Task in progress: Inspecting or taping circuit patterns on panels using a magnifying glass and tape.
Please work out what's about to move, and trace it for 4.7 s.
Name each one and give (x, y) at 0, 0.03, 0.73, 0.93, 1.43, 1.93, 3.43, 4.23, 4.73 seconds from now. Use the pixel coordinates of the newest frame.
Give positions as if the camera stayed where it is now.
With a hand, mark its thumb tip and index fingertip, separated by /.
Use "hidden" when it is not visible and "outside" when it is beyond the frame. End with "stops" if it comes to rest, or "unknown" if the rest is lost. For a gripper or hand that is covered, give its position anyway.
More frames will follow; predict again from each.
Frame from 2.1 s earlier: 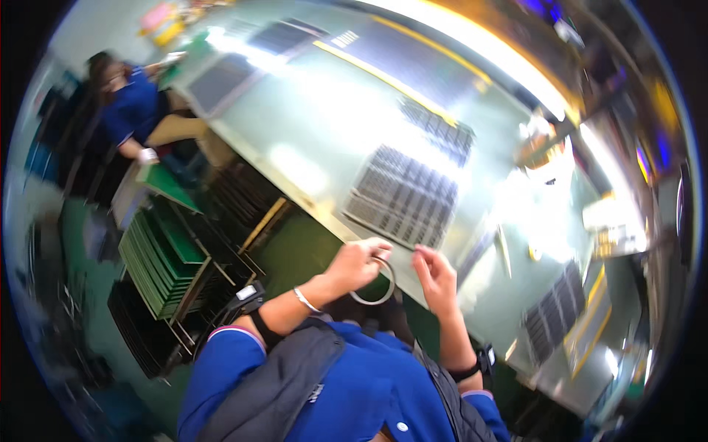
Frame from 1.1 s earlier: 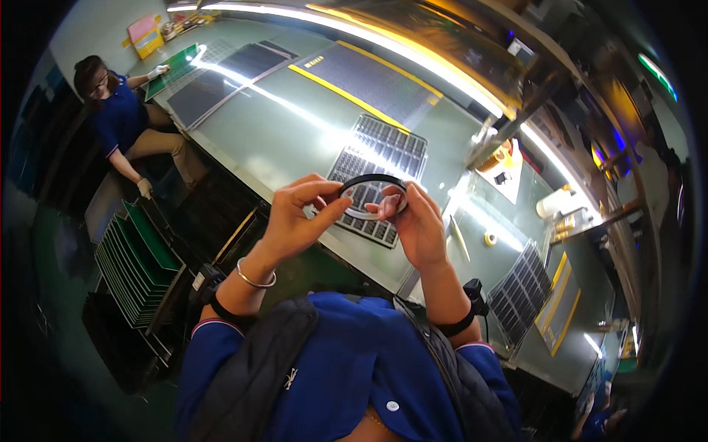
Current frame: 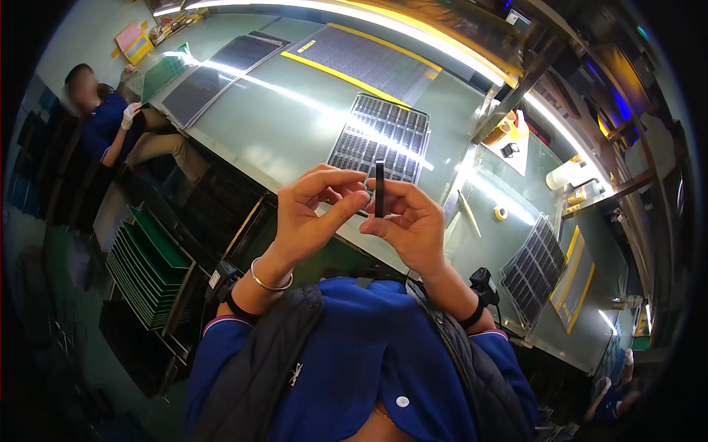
black tape roll with white core: (379, 190) (378, 190) (368, 225) (357, 228) (339, 228) (342, 231) (272, 240) (317, 230) (358, 203)
left hand: (361, 199)/(361, 175) (362, 200)/(361, 174) (363, 230)/(370, 214) (349, 231)/(354, 219) (328, 230)/(333, 219) (329, 229)/(333, 218) (266, 239)/(262, 223) (311, 222)/(307, 218) (337, 204)/(332, 182)
right hand: (363, 224)/(369, 183) (362, 224)/(369, 184) (364, 246)/(363, 221) (356, 246)/(353, 222) (340, 248)/(336, 224) (340, 247)/(336, 225) (278, 251)/(270, 235) (319, 243)/(316, 225) (346, 220)/(348, 208)

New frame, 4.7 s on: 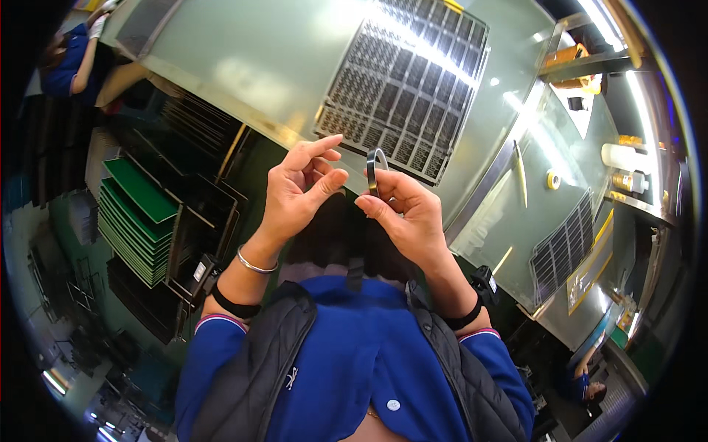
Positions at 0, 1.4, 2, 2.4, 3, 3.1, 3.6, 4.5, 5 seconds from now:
black tape roll with white core: (377, 173) (373, 172) (348, 173) (365, 178) (344, 174) (335, 179) (359, 174) (377, 166) (397, 171)
left hand: (344, 179)/(335, 138) (339, 163)/(339, 139) (319, 172)/(319, 152) (227, 105)/(212, 89) (298, 185)/(294, 166) (314, 187)/(309, 154) (340, 177)/(343, 165) (354, 162)/(350, 155) (376, 163)/(379, 159)
right hand: (358, 203)/(362, 180) (363, 192)/(366, 174) (341, 202)/(340, 180) (359, 201)/(359, 181) (342, 199)/(341, 182) (336, 205)/(335, 188) (357, 200)/(355, 182) (370, 188)/(375, 175) (385, 190)/(389, 177)

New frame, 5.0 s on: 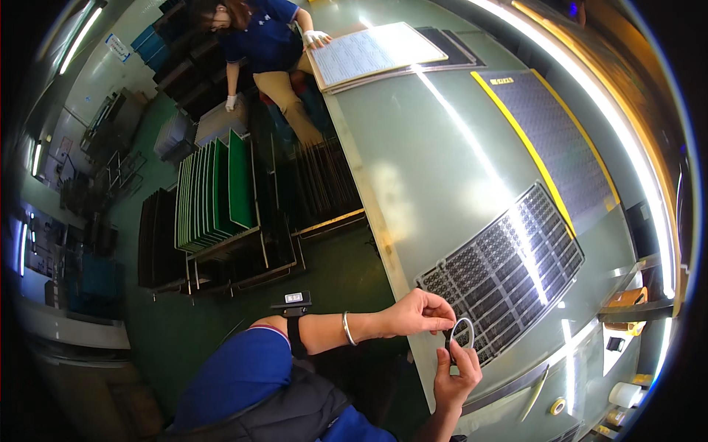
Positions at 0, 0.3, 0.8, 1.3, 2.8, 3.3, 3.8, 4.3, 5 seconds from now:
black tape roll with white core: (461, 339) (465, 336) (507, 379) (517, 380) (514, 377) (514, 377) (512, 370) (514, 375) (507, 376)
left hand: (452, 324)/(454, 323) (451, 319)/(453, 320) (436, 279)/(436, 279) (435, 263)/(434, 257) (431, 258)/(431, 252) (430, 259)/(432, 252) (432, 257)/(434, 244) (436, 300)/(448, 268) (472, 373)/(496, 345)
right hand: (442, 348)/(451, 340) (440, 348)/(453, 341) (494, 378)/(498, 390) (505, 372)/(508, 381) (498, 367)/(497, 379) (499, 366)/(497, 377) (497, 360)/(496, 369) (500, 366)/(498, 372) (496, 368)/(502, 376)

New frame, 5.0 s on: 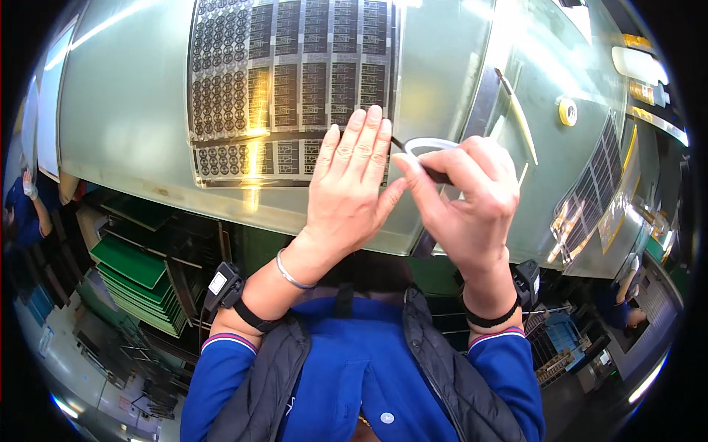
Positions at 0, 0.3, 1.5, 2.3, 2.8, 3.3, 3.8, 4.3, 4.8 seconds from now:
black tape roll with white core: (439, 161) (400, 142) (368, 106) (368, 109) (371, 107) (371, 110) (371, 109) (316, 91) (324, 77)
cream-handled craft knife: (518, 115) (518, 115) (399, 179) (398, 181) (398, 179) (400, 182) (402, 179) (425, 105) (470, 103)
left hand: (398, 179)/(384, 124) (367, 137)/(369, 127) (350, 119)/(339, 122) (349, 127)/(334, 125) (356, 137)/(341, 130) (356, 138)/(342, 131) (358, 138)/(345, 132) (297, 111)/(304, 112) (313, 88)/(319, 94)
right hand: (409, 164)/(430, 170) (476, 123)/(494, 102) (400, 194)/(406, 170) (403, 196)/(407, 172) (401, 194)/(406, 169) (400, 190)/(406, 168) (402, 185)/(408, 163) (364, 131)/(441, 98) (435, 122)/(474, 95)

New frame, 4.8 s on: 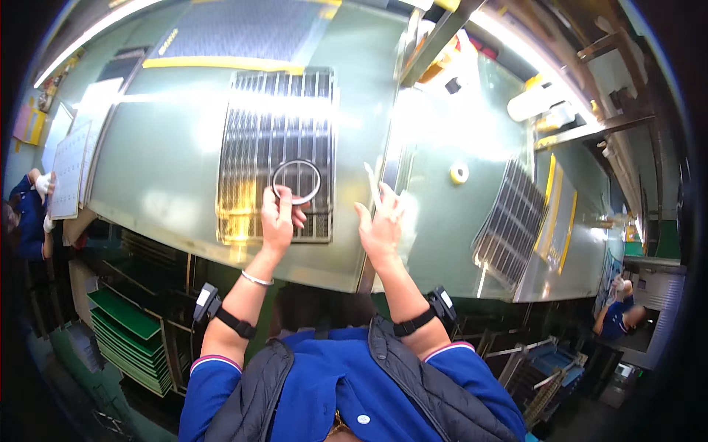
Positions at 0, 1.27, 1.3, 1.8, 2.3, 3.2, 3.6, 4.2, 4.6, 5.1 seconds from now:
black tape roll with white core: (295, 182) (420, 143) stops
cream-handled craft knife: (374, 188) (446, 119) stops
circuit pattern film sheet: (279, 152) (250, 152) (251, 150) (271, 141) (78, 206) (158, 172) stops
circuit pattern film sheet: (511, 223) (511, 223) (511, 223) (506, 217) (502, 209) (515, 220) (283, 171) (295, 169) (297, 165) (289, 162)
left hand: (291, 189)/(294, 193) (219, 186)/(209, 193) (213, 186)/(205, 193) (212, 170)/(197, 185) (72, 244)/(68, 250) (203, 199)/(194, 183) (231, 222)/(233, 215) (230, 222)/(239, 219) (238, 228)/(226, 216) (272, 221)/(259, 200)
right hand: (363, 205)/(384, 183) (420, 218)/(427, 200) (427, 225)/(434, 209) (511, 259)/(524, 265) (507, 256)/(518, 260) (527, 312)/(535, 291) (347, 199)/(343, 193) (362, 188)/(359, 173) (351, 183)/(349, 171) (418, 181)/(424, 172)

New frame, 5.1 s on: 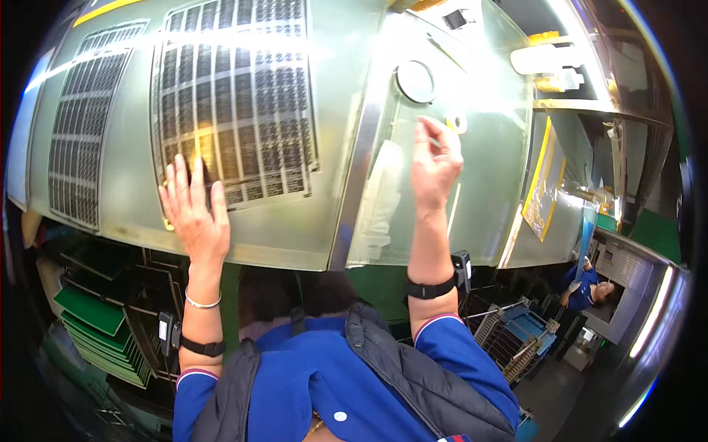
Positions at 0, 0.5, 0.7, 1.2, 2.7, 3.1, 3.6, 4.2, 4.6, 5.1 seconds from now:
circuit pattern film sheet: (234, 102) (237, 127) stops
small yellowish clear tape roll: (456, 123) (454, 120) (396, 155) (247, 257) (267, 247) (356, 192) (379, 187) (376, 193) (368, 194) (364, 194)
left hand: (214, 184)/(196, 157) (207, 185)/(189, 162) (242, 217)/(224, 189) (243, 271)/(241, 226) (236, 247)/(236, 244) (163, 238)/(161, 235) (180, 219)/(175, 220) (177, 218)/(171, 217) stops
right hand: (411, 127)/(419, 117) (452, 128)/(460, 124) (394, 178)/(395, 168) (265, 277)/(250, 266) (256, 270)/(271, 254) (346, 193)/(358, 198) (356, 181)/(372, 193) (351, 184)/(369, 192) (345, 187)/(363, 196) (342, 188)/(364, 199)

